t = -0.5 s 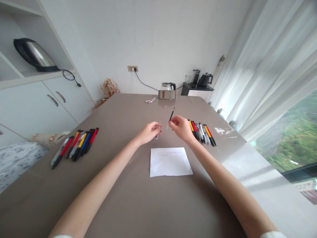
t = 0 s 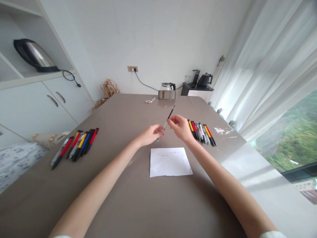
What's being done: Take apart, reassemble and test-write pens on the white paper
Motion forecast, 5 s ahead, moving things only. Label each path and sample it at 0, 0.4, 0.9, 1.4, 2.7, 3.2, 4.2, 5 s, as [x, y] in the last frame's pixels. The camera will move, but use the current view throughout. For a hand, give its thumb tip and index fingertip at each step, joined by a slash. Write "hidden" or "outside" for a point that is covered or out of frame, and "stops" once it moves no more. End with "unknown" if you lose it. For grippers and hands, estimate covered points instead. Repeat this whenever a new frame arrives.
clear pen barrel: [158, 138] [159, 137] [152, 131] [151, 131] [155, 136] [155, 135] [146, 124] [148, 123]
black ink refill with clear end: [170, 116] [168, 116] [153, 117] [153, 118] [160, 124] [160, 123] [147, 114] [153, 117]
translucent pen grip section: [146, 139] [146, 139] [146, 139] [146, 139] hidden hidden [146, 137] [163, 111]
left hand: [163, 133]/[165, 131] [164, 133]/[165, 132] [156, 124]/[156, 123] [155, 125]/[156, 124] [160, 131]/[161, 130] [160, 131]/[161, 130] [149, 121]/[150, 120] [152, 122]/[152, 127]
right hand: [170, 121]/[169, 122] [168, 123]/[167, 124] [157, 138]/[154, 133] [154, 140]/[154, 138] [168, 112]/[167, 110] [166, 113]/[165, 111] [148, 132]/[150, 130] [164, 114]/[163, 113]

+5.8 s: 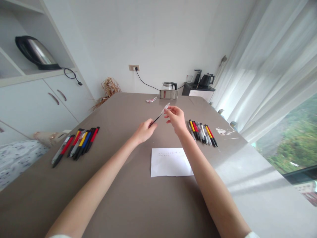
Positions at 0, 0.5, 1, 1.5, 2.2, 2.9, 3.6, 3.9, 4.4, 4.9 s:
clear pen barrel: [150, 126] [151, 122] [155, 122] [158, 121] [158, 122] [159, 122] [157, 118] [189, 125] [190, 150] [188, 143]
translucent pen grip section: [165, 108] [159, 113] [162, 119] [164, 118] [164, 120] [166, 118] [164, 111] [169, 126] [177, 149] [179, 149]
left hand: [157, 124]/[154, 128] [156, 123]/[154, 120] [158, 125]/[157, 122] [156, 122]/[156, 125] [157, 123]/[157, 124] [159, 127]/[159, 121] [149, 119]/[156, 127] [193, 150]/[191, 131] [196, 206]/[182, 167] [196, 206]/[183, 168]
right hand: [166, 109]/[166, 108] [162, 112]/[160, 112] [163, 115]/[167, 123] [165, 116]/[166, 117] [165, 119]/[167, 122] [167, 113]/[175, 119] [164, 118]/[161, 114] [177, 116]/[176, 121] [172, 148]/[174, 148] [172, 149]/[177, 152]

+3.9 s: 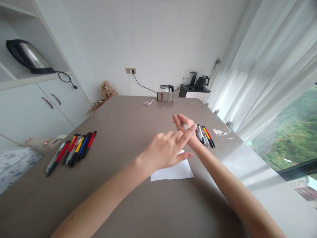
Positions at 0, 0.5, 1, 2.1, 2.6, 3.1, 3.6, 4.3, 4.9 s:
clear pen barrel: [186, 128] [189, 152] [186, 145] [186, 144] [185, 145] [186, 145] [186, 145] [186, 145] [183, 146]
translucent pen grip section: [167, 129] [176, 152] [177, 151] [178, 151] [177, 151] [178, 151] [178, 151] [178, 151] [184, 132]
left hand: [191, 153]/[189, 133] [196, 208]/[182, 170] [197, 208]/[182, 171] [196, 206]/[183, 172] [195, 206]/[183, 171] [196, 205]/[182, 170] [196, 206]/[182, 170] [196, 206]/[182, 170] [195, 206]/[185, 170]
right hand: [175, 119]/[174, 123] [171, 150]/[173, 150] [171, 152]/[176, 155] [172, 152]/[176, 154] [172, 153]/[177, 155] [172, 153]/[177, 155] [173, 153]/[177, 155] [173, 153]/[178, 155] [184, 134]/[182, 127]

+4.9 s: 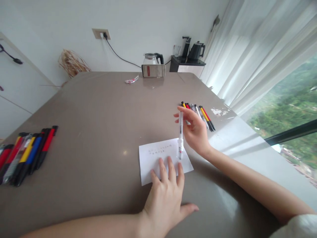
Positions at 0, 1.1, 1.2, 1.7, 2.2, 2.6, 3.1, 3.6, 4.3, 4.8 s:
clear pen barrel: [181, 137] [190, 131] [195, 126] [204, 120] [203, 123] [203, 124] [202, 123] [203, 123] hidden hidden
translucent pen grip section: [181, 118] [199, 121] [206, 119] hidden hidden hidden hidden hidden hidden hidden
red pen barrel: [49, 139] [49, 139] [49, 139] [49, 139] [49, 139] [49, 139] [55, 134] [60, 130] [167, 121] [165, 119]
black pen grip section: [41, 159] [41, 159] [41, 159] [41, 159] [41, 159] [41, 159] hidden hidden hidden [148, 119]
right hand: [182, 121]/[179, 111] [199, 127]/[197, 121] [207, 124]/[205, 117] [208, 124]/[202, 119] [204, 127]/[197, 121] [202, 127]/[197, 123] [201, 125]/[197, 122] [201, 125]/[198, 122] [169, 112]/[165, 119] [174, 111]/[173, 123]

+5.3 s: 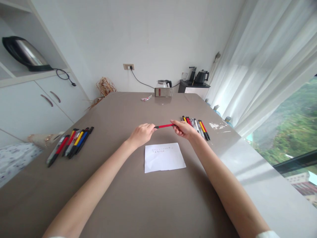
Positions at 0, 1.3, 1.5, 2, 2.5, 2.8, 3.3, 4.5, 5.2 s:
black pen grip section: [156, 128] [154, 125] [155, 125] [155, 125] [152, 126] [154, 125] [152, 125] [142, 123] [140, 130]
thin dark ink refill: hidden hidden hidden hidden hidden hidden hidden [152, 123] [146, 137]
left hand: [155, 130]/[154, 131] [154, 127]/[153, 124] [152, 126]/[152, 127] [152, 126]/[152, 125] [149, 123]/[148, 132] [150, 125]/[151, 122] [147, 122]/[147, 128] [139, 122]/[141, 122] [141, 125]/[141, 124]

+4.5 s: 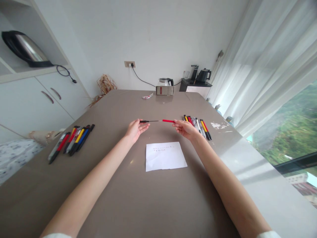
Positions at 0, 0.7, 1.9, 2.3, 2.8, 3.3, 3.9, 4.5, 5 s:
black pen grip section: [144, 122] [142, 128] [147, 125] [140, 124] [139, 125] [145, 127] [147, 133] stops
thin dark ink refill: [154, 121] [147, 136] [156, 135] [156, 135] [158, 135] stops
left hand: [140, 120]/[142, 121] [142, 123]/[143, 122] [151, 126]/[149, 125] [143, 123]/[141, 123] [143, 124]/[140, 124] [150, 129]/[148, 130] [149, 124]/[148, 129] [154, 131]/[150, 134] [149, 126]/[145, 131]
right hand: [176, 121]/[174, 122] [172, 125]/[172, 124] [157, 133]/[158, 137] [160, 137]/[162, 140] [162, 136]/[162, 138] [163, 134]/[163, 138] [160, 136]/[161, 140] [161, 131]/[163, 134] [163, 121]/[162, 122]

